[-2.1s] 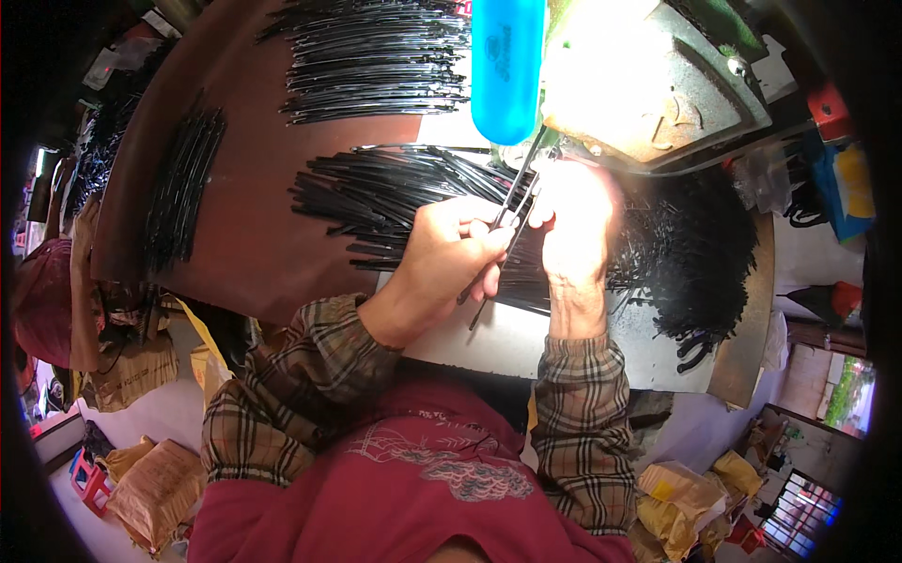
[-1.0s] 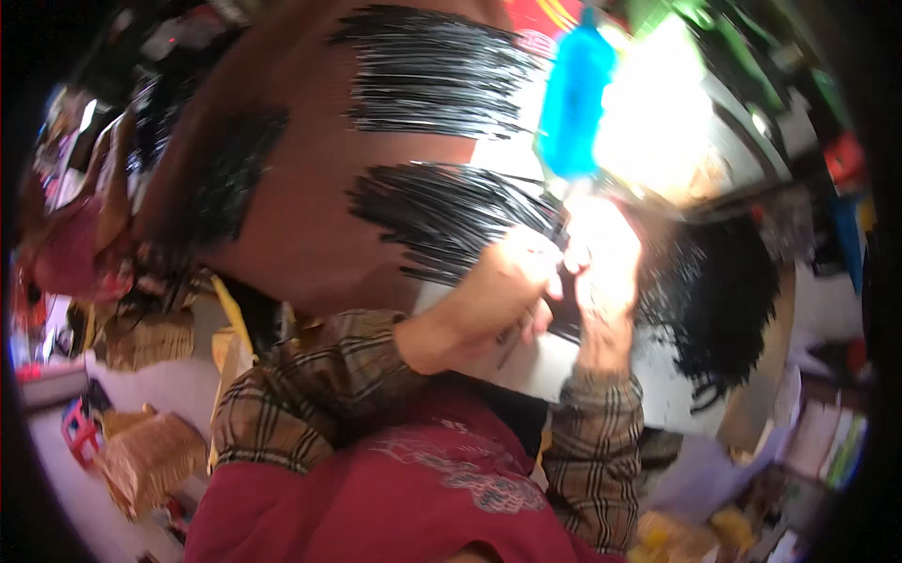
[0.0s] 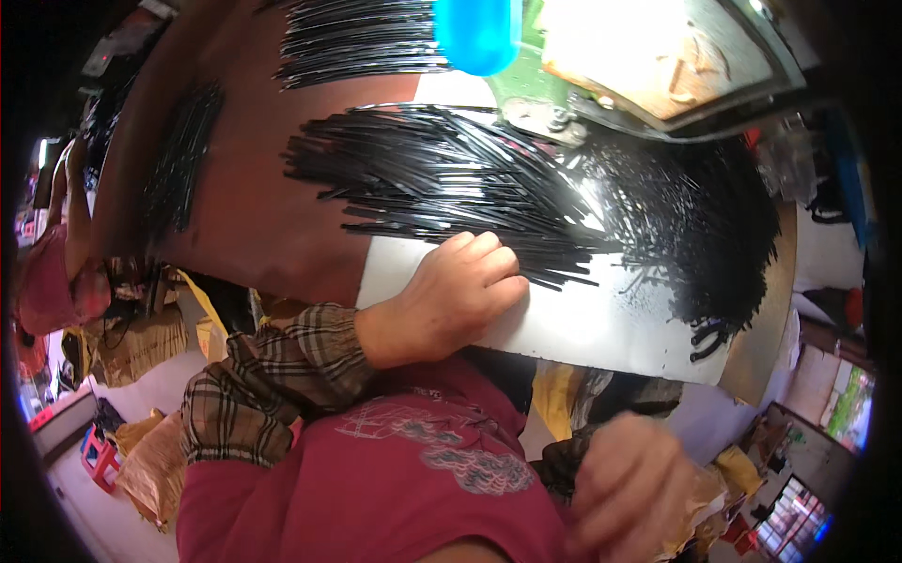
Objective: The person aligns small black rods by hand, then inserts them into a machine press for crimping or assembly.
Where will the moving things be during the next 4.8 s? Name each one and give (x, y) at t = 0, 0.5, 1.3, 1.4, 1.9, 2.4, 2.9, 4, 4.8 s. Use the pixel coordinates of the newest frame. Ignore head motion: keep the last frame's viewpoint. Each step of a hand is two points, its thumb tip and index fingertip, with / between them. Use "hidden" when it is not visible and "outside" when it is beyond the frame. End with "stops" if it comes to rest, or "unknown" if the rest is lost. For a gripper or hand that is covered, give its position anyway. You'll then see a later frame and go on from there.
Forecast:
thin black rod: hidden hidden (504, 247) (498, 244) (515, 252) (544, 324) hidden hidden (514, 256)
left hand: (495, 304)/(519, 292) (494, 292)/(514, 281) (511, 252)/(511, 227) (514, 250)/(517, 236) (528, 267)/(537, 260) (529, 327)/(548, 319) (505, 281)/(543, 262) (499, 291)/(514, 290) (500, 259)/(534, 245)
right hand: (662, 488)/(685, 490) (548, 291)/(558, 285) (546, 288)/(558, 288) (534, 286)/(548, 281) (616, 269)/(622, 264) (564, 336)/(560, 325) (641, 364)/(661, 337) (623, 301)/(634, 295) (643, 276)/(646, 276)

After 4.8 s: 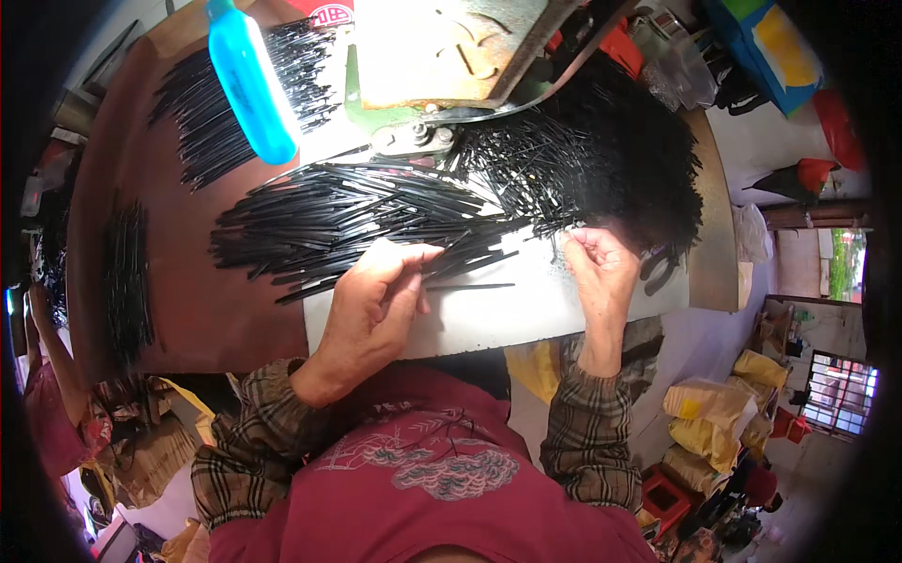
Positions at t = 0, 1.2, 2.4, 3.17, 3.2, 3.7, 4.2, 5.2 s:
thin black rod: (423, 270) (374, 181) (385, 175) (396, 148) (395, 148) (397, 148) (405, 144) (436, 189)
left hand: (412, 277)/(437, 253) (398, 187)/(395, 180) (384, 184)/(384, 169) (387, 162)/(391, 141) (387, 160)/(390, 138) (387, 191)/(397, 138) (384, 181)/(399, 135) (428, 199)/(426, 194)
right hand: (565, 237)/(568, 237) (424, 223)/(424, 207) (436, 171)/(425, 158) (443, 147)/(439, 139) (444, 145)/(439, 137) (445, 146)/(440, 137) (446, 143)/(437, 138) (455, 176)/(444, 170)

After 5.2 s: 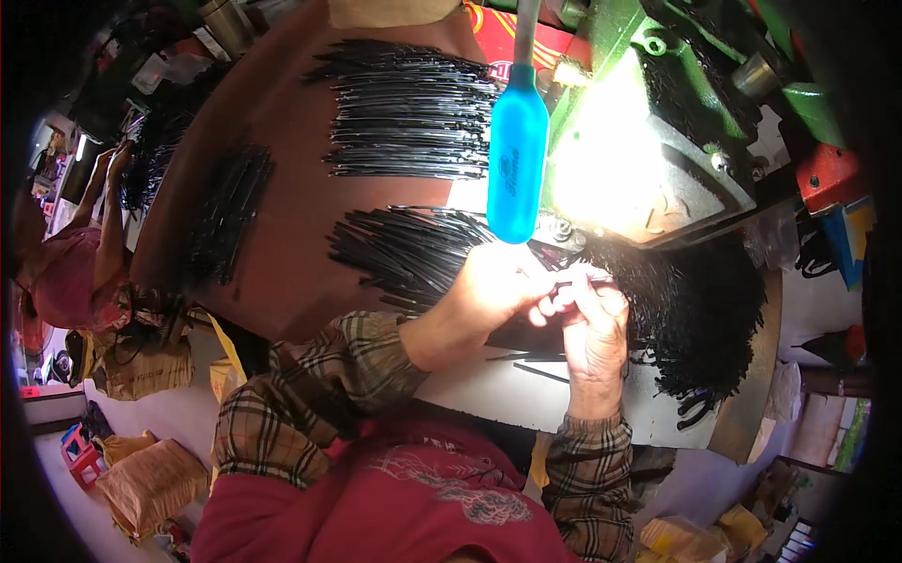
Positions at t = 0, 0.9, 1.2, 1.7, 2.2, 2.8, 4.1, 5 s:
left hand: (556, 291)/(552, 284) (465, 138)/(458, 135) (425, 31)/(417, 28) (445, 56)/(440, 56) (454, 68)/(439, 69) (325, 58)/(328, 54) (348, 74)/(382, 56) (474, 68)/(449, 68)
right hand: (579, 278)/(572, 269) (552, 314)/(544, 300) (554, 320)/(546, 307) (550, 332)/(546, 320) (558, 320)/(554, 314) (553, 317)/(548, 311) (546, 322)/(543, 313) (545, 321)/(544, 310)

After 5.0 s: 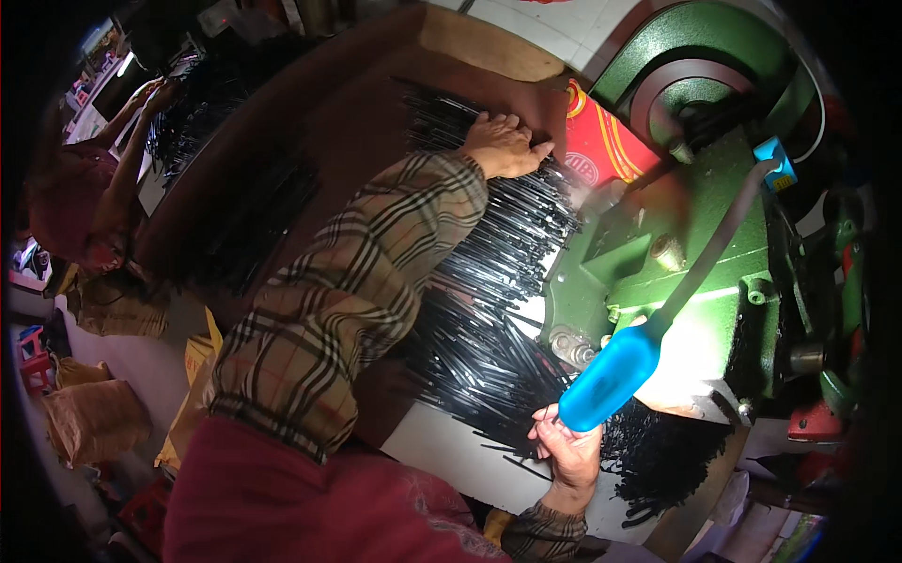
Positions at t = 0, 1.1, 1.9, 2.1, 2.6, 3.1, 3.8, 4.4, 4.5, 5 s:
thin black rod: hidden hidden (561, 419) (558, 414) (566, 396) (577, 377) (578, 376) (586, 376) (588, 374) (584, 381)
small bunch of black rods: hidden hidden hidden hidden hidden (548, 352) (546, 354) (554, 350) (556, 354) (569, 357)
left hand: (548, 148)/(521, 135) (463, 80)/(458, 103) (463, 271)/(465, 259) (476, 277)/(487, 262) (499, 292)/(519, 294) (546, 361)/(537, 360) (541, 365)/(546, 349) (554, 358)/(563, 346) (550, 358)/(566, 346) (539, 372)/(578, 355)
right hand: (541, 423)/(542, 412) (547, 428)/(551, 418) (556, 415)/(549, 406) (550, 411)/(544, 404) (553, 395)/(547, 385) (562, 377)/(557, 371) (563, 376)/(561, 367) (581, 372)/(574, 364) (580, 371)/(572, 365) (582, 372)/(574, 372)

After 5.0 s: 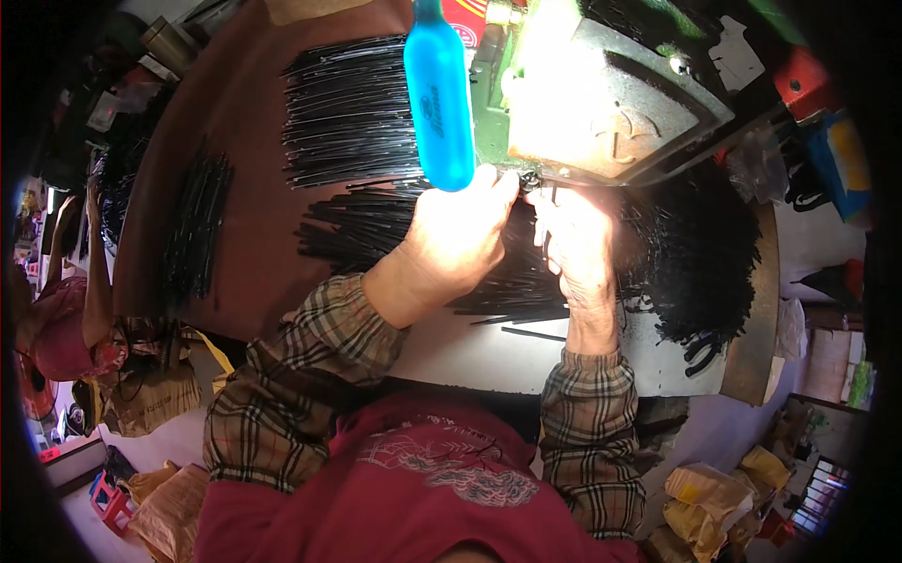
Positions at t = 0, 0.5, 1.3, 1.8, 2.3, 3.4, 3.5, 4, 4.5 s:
small bunch of black rods: (513, 190) (515, 189) hidden hidden hidden hidden hidden (488, 316) (487, 279)
left hand: (494, 223)/(517, 181) (497, 224)/(514, 186) (494, 196)/(497, 198) (503, 194)/(507, 188) (506, 166)/(514, 165) (484, 177)/(498, 167) (469, 204)/(477, 193) (490, 265)/(509, 267) (519, 240)/(519, 214)
right hand: (543, 205)/(534, 209) (542, 203)/(536, 210) (570, 196)/(563, 200) (571, 193)/(568, 194) (584, 184)/(581, 182) (583, 191)/(579, 185) (580, 212)/(574, 208) (645, 331)/(650, 324) (615, 275)/(608, 261)

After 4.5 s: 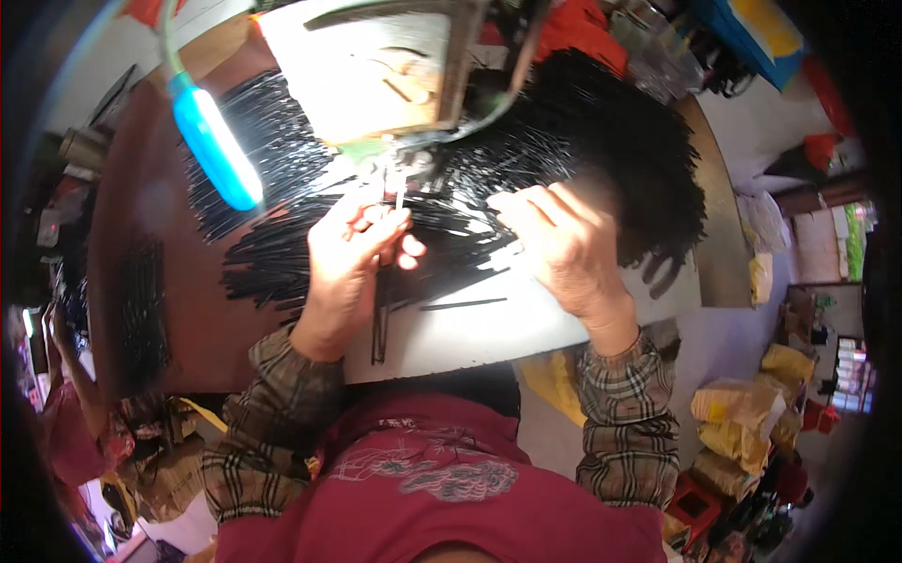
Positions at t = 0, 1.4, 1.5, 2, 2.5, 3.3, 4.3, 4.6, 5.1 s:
small bunch of black rods: (385, 267) (377, 262) (377, 263) (384, 245) (376, 253) (382, 227) (381, 237) (380, 233) (309, 290)
thin black rod: hidden (428, 265) (426, 263) (428, 257) (427, 268) (402, 263) (409, 268) (407, 263) hidden
left hand: (400, 220)/(398, 195) (401, 210)/(403, 189) (402, 210)/(405, 190) (402, 189)/(408, 168) (395, 210)/(403, 191) (396, 240)/(403, 229) (397, 230)/(410, 222) (397, 231)/(406, 217) (314, 283)/(315, 268)
right hand: (520, 221)/(505, 208) (414, 196)/(412, 190) (415, 195)/(411, 191) (419, 171)/(410, 175) (422, 168)/(412, 179) (411, 171)/(404, 176) (427, 177)/(407, 159) (417, 169)/(403, 169) (396, 199)/(384, 196)

